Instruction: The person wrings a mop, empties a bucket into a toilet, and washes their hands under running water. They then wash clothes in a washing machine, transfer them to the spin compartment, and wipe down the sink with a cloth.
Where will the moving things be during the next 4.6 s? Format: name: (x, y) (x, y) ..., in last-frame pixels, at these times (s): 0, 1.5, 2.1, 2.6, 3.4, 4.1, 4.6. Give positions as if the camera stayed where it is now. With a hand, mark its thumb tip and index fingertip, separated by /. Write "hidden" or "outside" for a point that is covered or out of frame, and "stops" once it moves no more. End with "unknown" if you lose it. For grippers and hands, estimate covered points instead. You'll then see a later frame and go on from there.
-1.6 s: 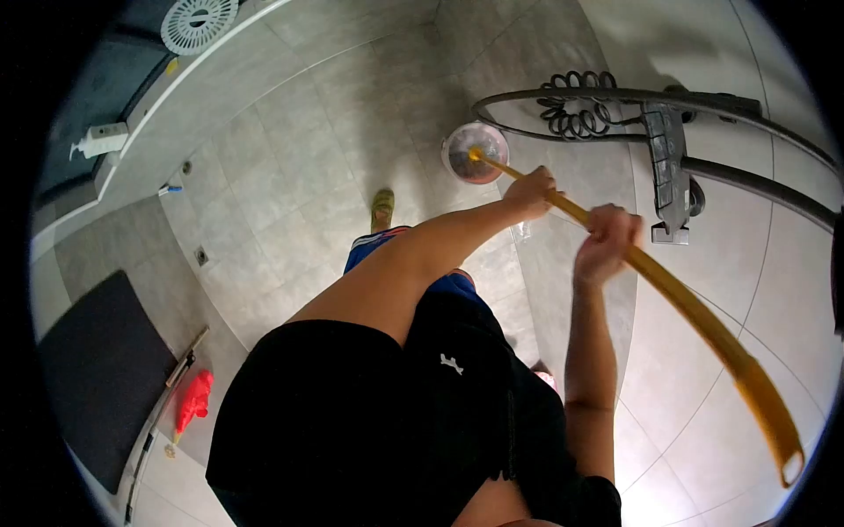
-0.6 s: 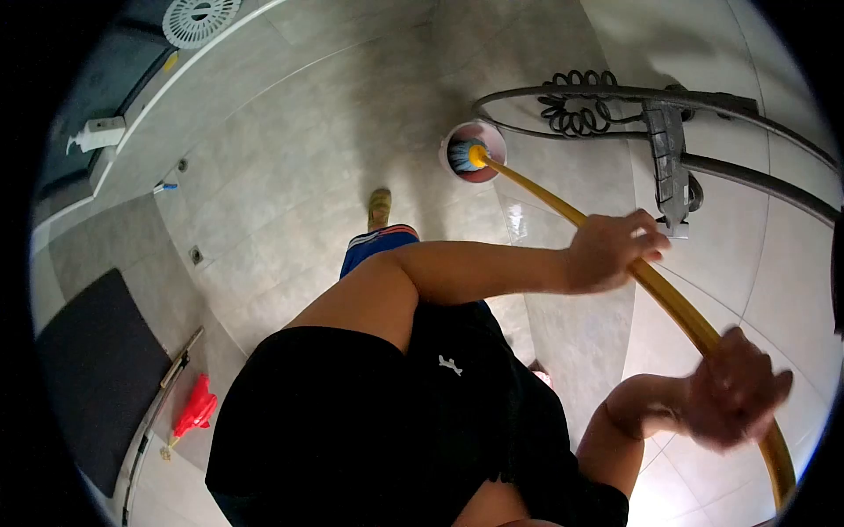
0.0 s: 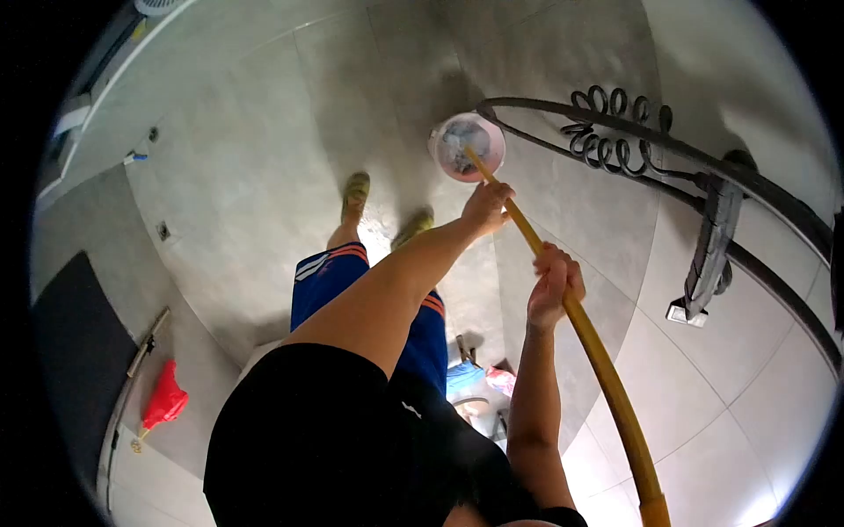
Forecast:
yellow-handled mop with blue head: (525, 229) (545, 210) (557, 212) (551, 227) (552, 217) (538, 182) (545, 177)
left hand: (510, 215)/(512, 197) (638, 378)/(640, 361) (459, 136)/(487, 156) (463, 135)/(488, 125) (480, 133)/(487, 129) (497, 177)/(500, 170) (493, 194)/(497, 192)
right hand: (563, 262)/(548, 271) (519, 180)/(541, 167) (521, 192)/(542, 172) (531, 214)/(551, 197) (543, 206)/(554, 202) (537, 162)/(539, 163) (536, 146)/(536, 142)

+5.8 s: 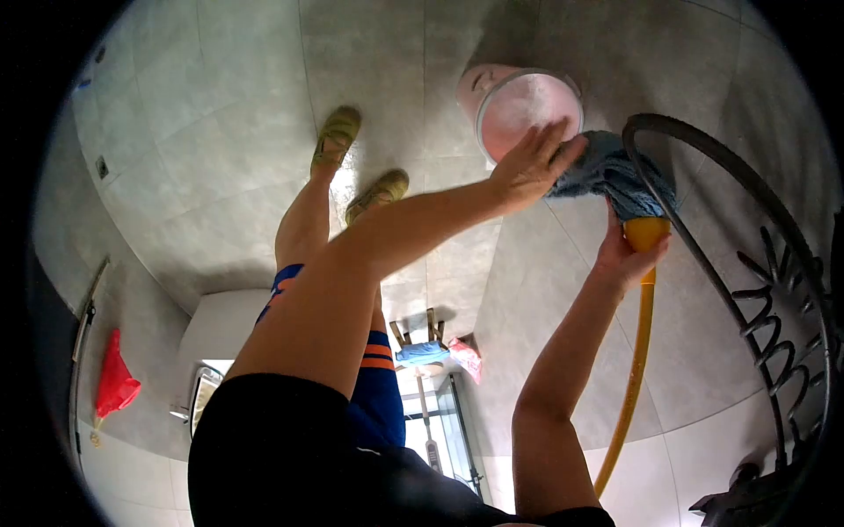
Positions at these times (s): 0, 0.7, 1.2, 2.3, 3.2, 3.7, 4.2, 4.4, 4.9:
yellow-handled mop with blue head: (648, 244) (611, 307) (608, 298) (659, 332) (667, 291) (669, 308) (662, 299) (654, 297) (651, 291)
left hand: (554, 163)/(590, 136) (547, 155)/(560, 155) (543, 155)/(550, 156) (625, 297)/(638, 291) (584, 284)/(588, 277) (592, 309)/(598, 299) (579, 284)/(584, 275) (577, 276)/(581, 268) (575, 259)/(578, 250)
right hand: (672, 235)/(662, 210) (631, 313)/(633, 282) (623, 294)/(623, 271) (666, 299)/(666, 279) (684, 262)/(675, 240) (686, 278)/(679, 248) (679, 265)/(676, 247) (675, 259)/(671, 246) (678, 255)/(673, 236)

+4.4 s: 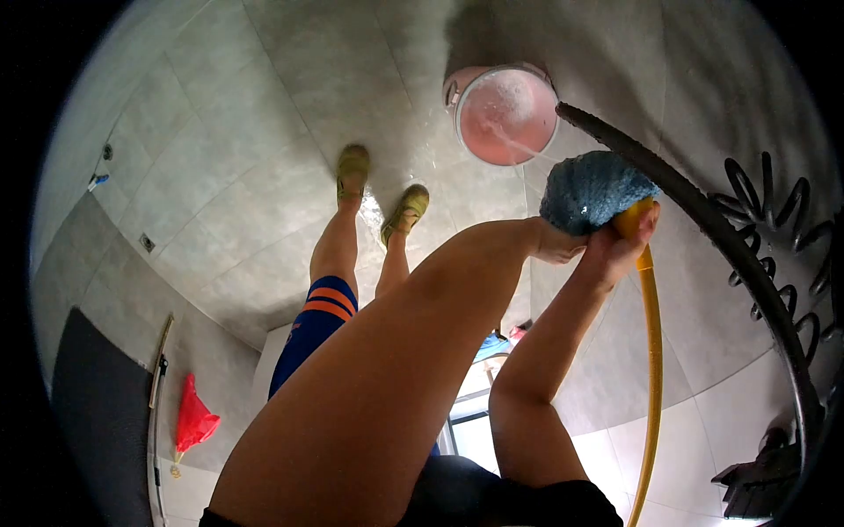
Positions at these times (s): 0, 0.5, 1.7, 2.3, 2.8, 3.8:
yellow-handled mop with blue head: (644, 258) (642, 252) outside hidden hidden hidden
left hand: (569, 252)/(573, 243) (567, 236)/(568, 227) (289, 511)/outside unknown
right hand: (649, 217)/(646, 203) (654, 211)/(651, 192) outside unknown

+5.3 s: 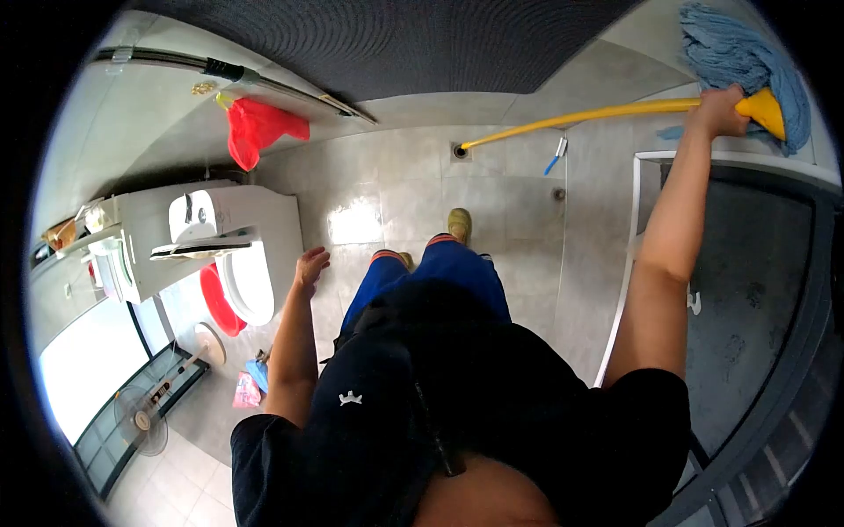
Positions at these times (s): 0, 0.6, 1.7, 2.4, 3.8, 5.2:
yellow-handled mop with blue head: (613, 112) (604, 108) (619, 108) (616, 127) (503, 195) (503, 195)
left hand: (328, 254)/(325, 251) (327, 255)/(324, 252) (341, 241)/(340, 235) (337, 231)/(340, 225) (344, 249)/(345, 240) (307, 414)/(306, 406)
right hand: (731, 86)/(725, 87) (715, 74)/(711, 74) (712, 84)/(726, 100) (709, 106)/(726, 118) (374, 413)/(371, 413) (428, 425)/(430, 425)

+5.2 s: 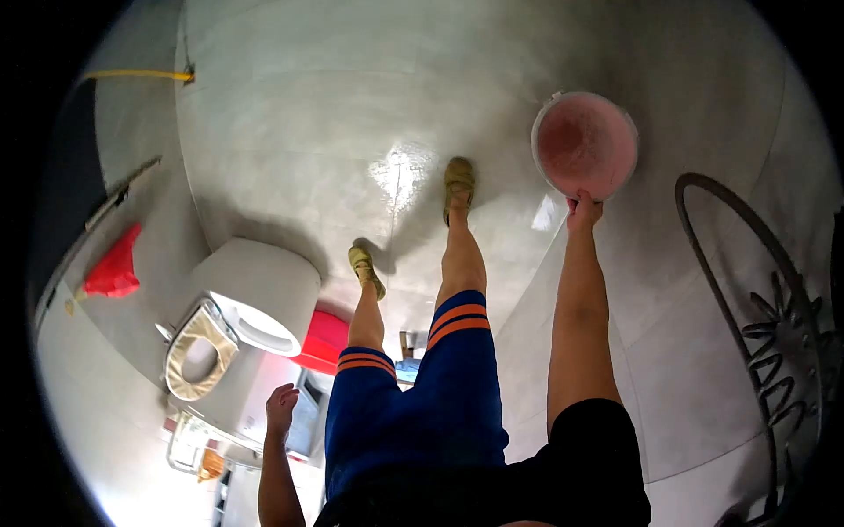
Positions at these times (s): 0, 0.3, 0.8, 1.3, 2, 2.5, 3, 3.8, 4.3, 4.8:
pink plastic bucket: (584, 145) (511, 123) (320, 252) (267, 321) (259, 322) (257, 325) (259, 322) (259, 326) (255, 325) (247, 330)
left hand: (295, 397)/(292, 386) (316, 395)/(313, 386) (337, 325)/(347, 314) (282, 356)/(287, 343) (283, 338)/(280, 335) (282, 336)/(280, 338) (279, 332)/(278, 336) (283, 325)/(284, 332) (288, 324)/(285, 327) (279, 334)/(275, 331)
right hand: (581, 187)/(591, 185) (548, 156)/(556, 148) (331, 284)/(330, 266) (260, 331)/(259, 324) (244, 345)/(244, 341) (245, 344)/(246, 338) (244, 346)/(245, 343) (248, 352)/(249, 350) (256, 356)/(255, 356) (247, 362)/(244, 361)

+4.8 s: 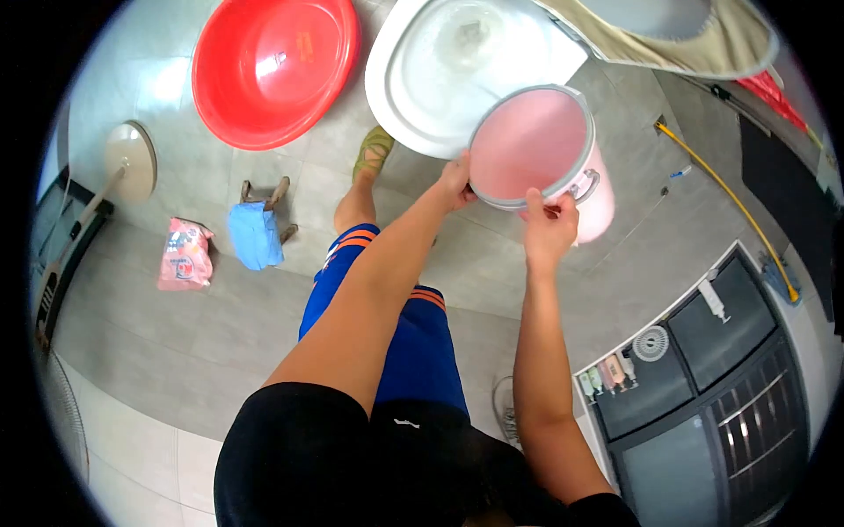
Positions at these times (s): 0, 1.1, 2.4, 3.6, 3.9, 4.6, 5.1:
pink plastic bucket: (541, 158) (539, 401) (505, 331) (512, 341) stops
left hand: (469, 151)/(487, 165) (543, 420)/(559, 419) (528, 332)/(529, 331) (507, 390)/(504, 377) (511, 391)/(503, 384) (506, 356)/(505, 351) (504, 366)/(505, 364)
right hand: (532, 192)/(543, 200) (513, 381)/(511, 377) (494, 331)/(490, 327) (509, 343)/(508, 346) (512, 345)/(509, 348) (515, 375)/(510, 371) (502, 378)/(509, 368)

